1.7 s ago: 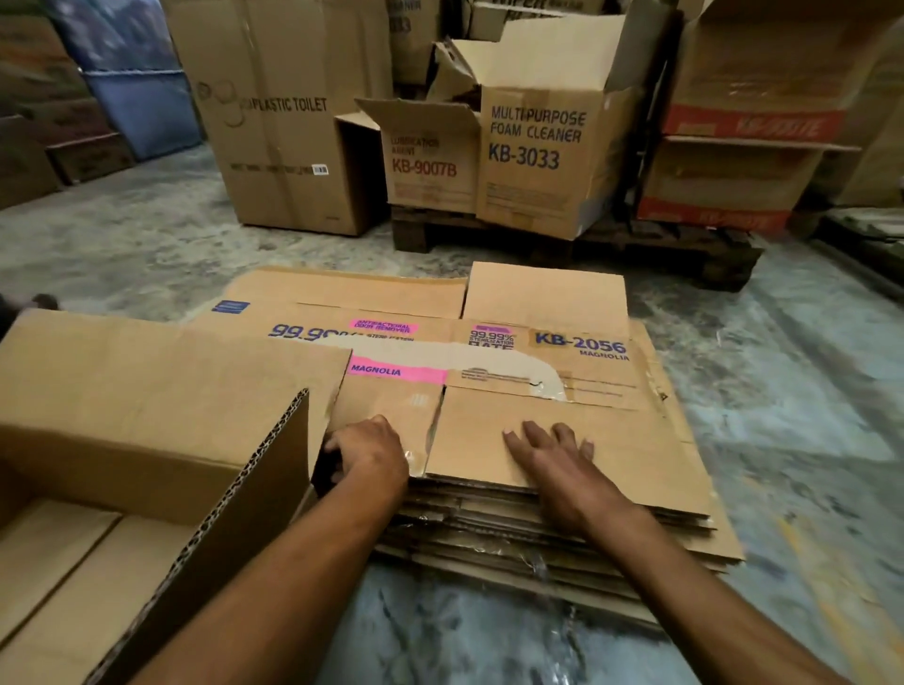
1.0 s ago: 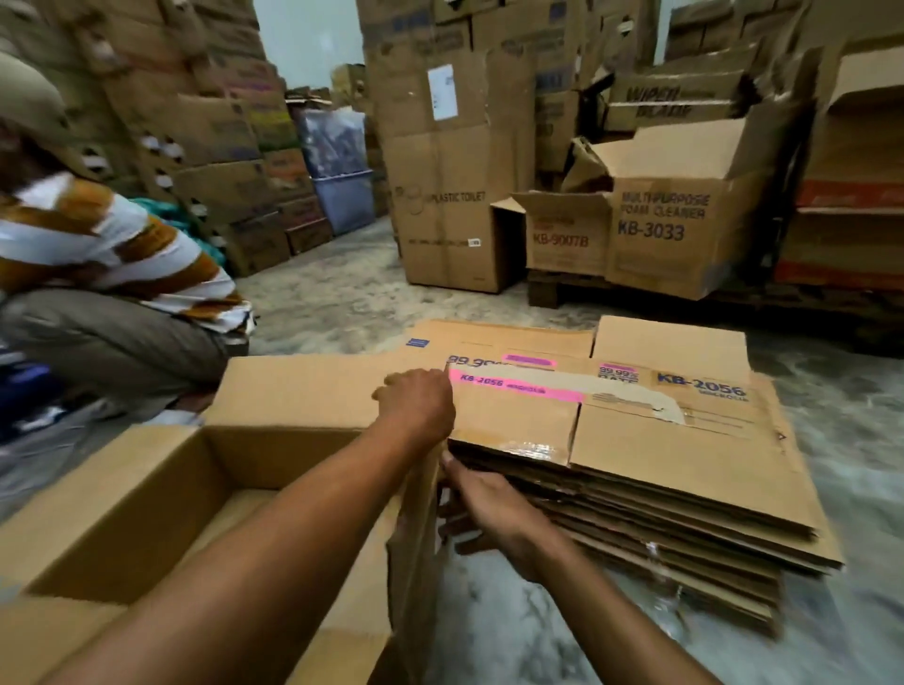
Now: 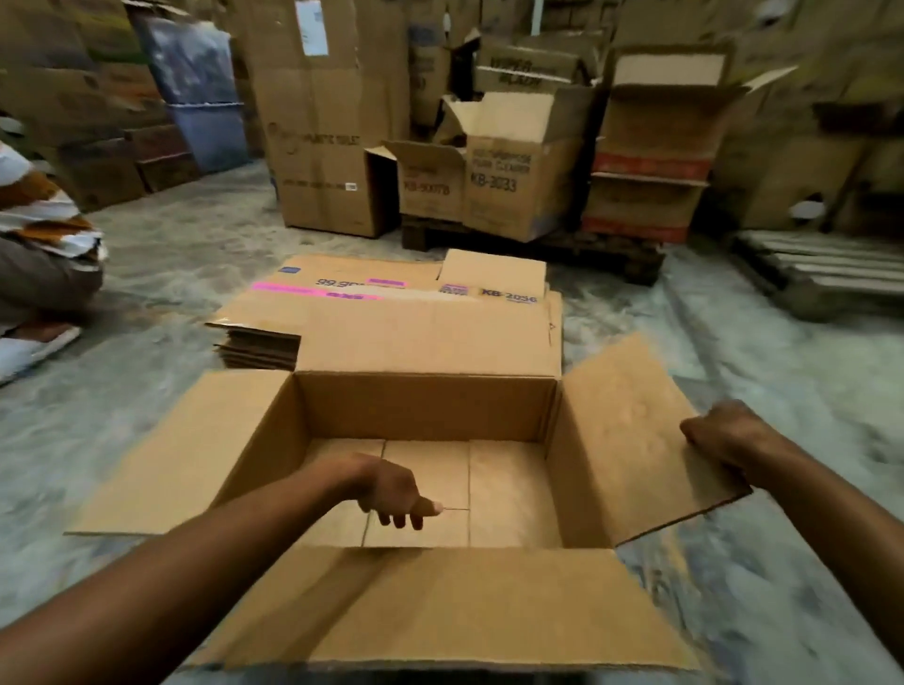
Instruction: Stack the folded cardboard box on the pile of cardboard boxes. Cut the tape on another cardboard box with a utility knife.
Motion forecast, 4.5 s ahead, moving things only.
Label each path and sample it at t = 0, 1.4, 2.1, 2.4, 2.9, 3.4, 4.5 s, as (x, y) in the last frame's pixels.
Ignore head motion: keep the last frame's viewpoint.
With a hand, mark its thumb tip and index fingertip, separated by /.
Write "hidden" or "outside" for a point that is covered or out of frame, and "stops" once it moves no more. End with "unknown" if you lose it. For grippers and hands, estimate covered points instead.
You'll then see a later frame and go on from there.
cardboard box with pink stripe: (424, 473) (454, 412) (477, 414) (462, 407) (462, 427) (434, 486) (427, 484)
left hand: (443, 506)/(418, 528) (281, 327)/(287, 333) (325, 397)/(303, 367) (281, 408)/(256, 394) (233, 475)/(206, 471) (198, 511)/(224, 497) (278, 469)/(246, 464)
right hand: (686, 431)/(704, 440) (658, 367)/(653, 359) (646, 453)/(688, 425) (648, 449)/(682, 440) (640, 520)/(649, 505) (608, 659)/(577, 630) outside

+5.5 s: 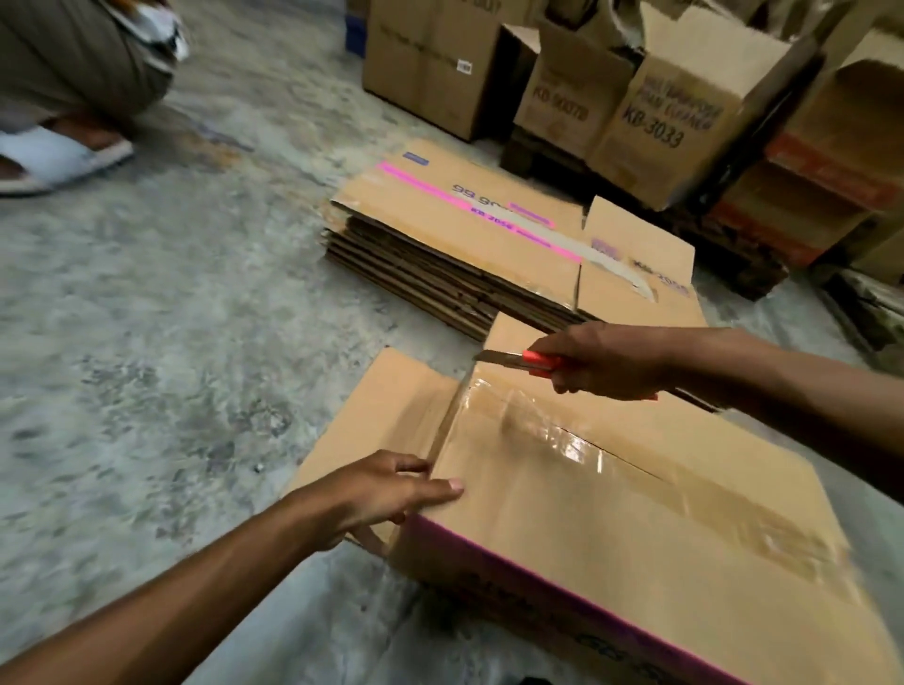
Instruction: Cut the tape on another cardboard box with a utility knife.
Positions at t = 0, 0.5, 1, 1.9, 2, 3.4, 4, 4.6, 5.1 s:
red utility knife: (554, 366) (499, 313) (480, 324) (465, 324) (466, 325) (561, 346) (540, 377) (558, 395) (591, 419)
left hand: (466, 481)/(435, 464) (465, 482)/(431, 464) (462, 487)/(443, 477) (463, 488)/(437, 475) (463, 488)/(439, 477) (489, 445)/(470, 418) (480, 449)/(456, 419) (482, 449)/(461, 422) (489, 451)/(470, 428)
right hand: (550, 379)/(541, 384) (490, 329)/(475, 338) (469, 352)/(462, 352) (469, 351)/(454, 356) (473, 352)/(458, 357) (526, 354)/(531, 359) (511, 383)/(509, 380) (532, 402)/(539, 410) (571, 426)/(569, 429)

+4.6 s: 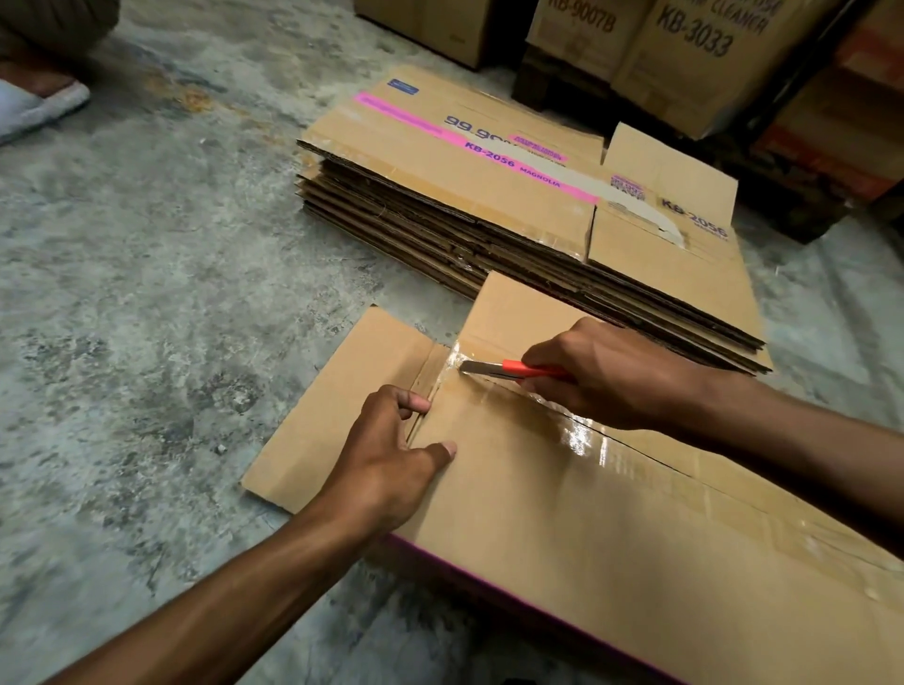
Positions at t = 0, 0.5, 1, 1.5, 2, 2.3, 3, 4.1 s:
red utility knife: (544, 373) (585, 401) (539, 365) (526, 344) (589, 384) (686, 438) (754, 470) outside
left hand: (455, 436)/(430, 403) (463, 438)/(440, 410) (394, 378)/(391, 335) (367, 335)/(351, 319) (440, 329)/(439, 286) (472, 349)/(466, 301) (586, 396)/(583, 350) (655, 397)/(635, 386)
right hand: (518, 377)/(528, 386) (565, 406)/(565, 408) (526, 362)/(531, 367) (507, 344)/(504, 339) (573, 382)/(574, 382) (675, 432)/(679, 432) (752, 461)/(753, 462) outside

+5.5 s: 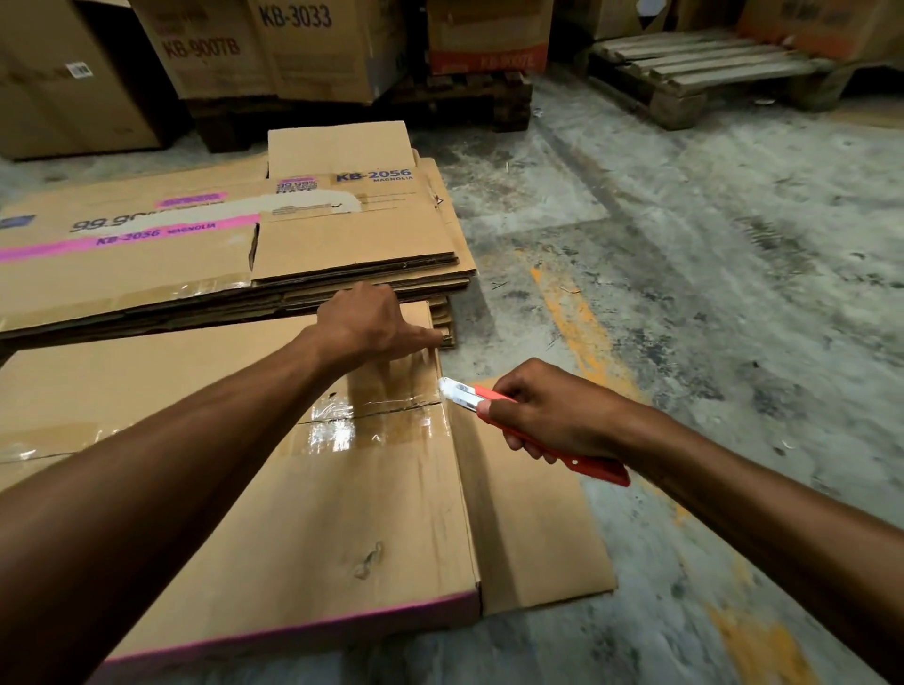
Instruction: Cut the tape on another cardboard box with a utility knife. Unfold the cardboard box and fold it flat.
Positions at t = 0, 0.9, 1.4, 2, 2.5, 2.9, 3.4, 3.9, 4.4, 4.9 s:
cardboard box with pink stripe: (233, 487) (233, 487) (233, 487) (233, 487) (266, 449) (230, 408) (214, 403) (183, 397) (137, 403) (207, 388)
red utility knife: (525, 427) (518, 476) (416, 400) outside outside outside outside stops
left hand: (443, 332)/(383, 342) (368, 445)/(344, 381) (272, 400)/(274, 357) (99, 469)/(98, 437) (3, 413)/outside outside outside outside outside (67, 375)/outside
right hand: (478, 400)/(496, 434) (483, 415)/(477, 445) (392, 398)/(401, 402) outside (363, 345)/(418, 326) (353, 294)/(391, 283) (405, 360)/(428, 331) (421, 220)/(409, 210) (170, 478)/(209, 487) (209, 431)/(207, 382)

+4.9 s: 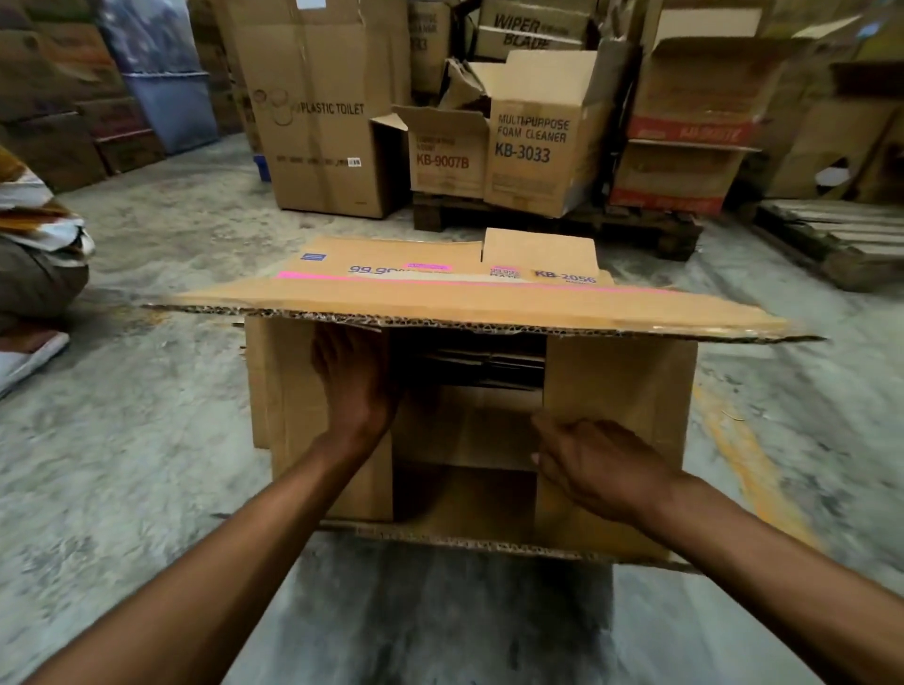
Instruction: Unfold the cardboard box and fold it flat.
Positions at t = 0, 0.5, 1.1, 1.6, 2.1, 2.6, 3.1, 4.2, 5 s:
cardboard box with pink stripe: (473, 410) (510, 430) (520, 488) (512, 512) (459, 646) (450, 597) (451, 568) (451, 560) (468, 584)
left hand: (408, 375)/(353, 311) (322, 375)/(307, 363) (173, 419)/(213, 398) (176, 483)/(230, 449) outside (303, 653)/(306, 669) (367, 548)/(351, 501) (385, 499)/(364, 467) outside/(440, 684)
right hand: (524, 440)/(515, 406) (694, 428)/(744, 294) (678, 626)/(612, 552) (709, 677)/(630, 575) outside outside (505, 570)/(517, 518) (455, 550)/(459, 499) outside/(594, 681)

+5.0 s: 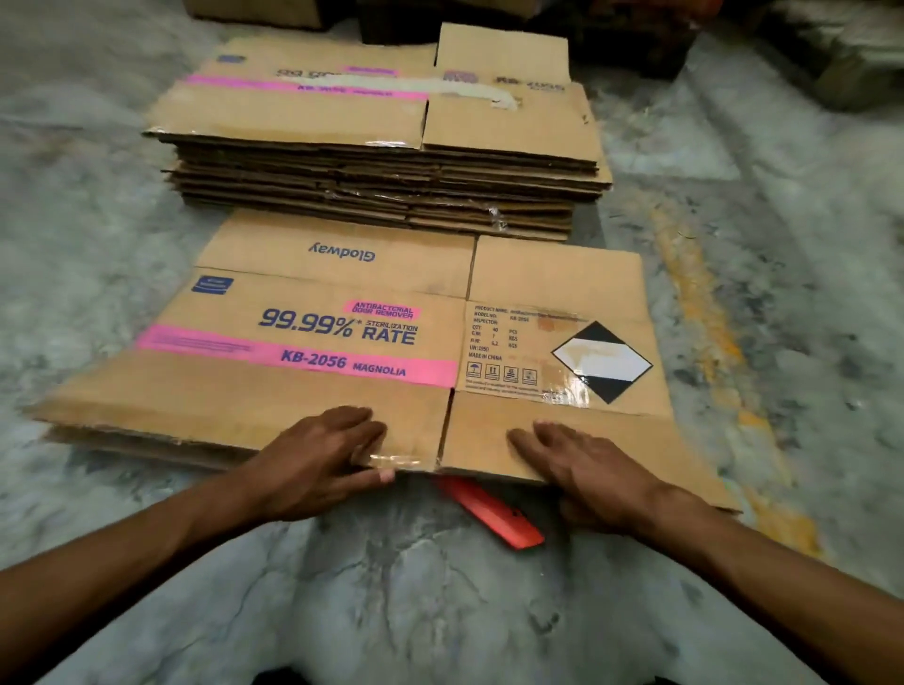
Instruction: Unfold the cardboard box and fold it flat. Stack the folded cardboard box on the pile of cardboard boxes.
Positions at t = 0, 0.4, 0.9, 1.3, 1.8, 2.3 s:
cardboard box with pink stripe: (403, 353) (442, 250) (647, 79) outside outside (372, 75)
left hand: (396, 479)/(381, 431) (317, 231)/(355, 216) outside outside outside (266, 184)/(289, 147)
right hand: (558, 488)/(515, 425) (585, 300)/(560, 275) outside outside (508, 1)/outside (487, 162)/(468, 117)

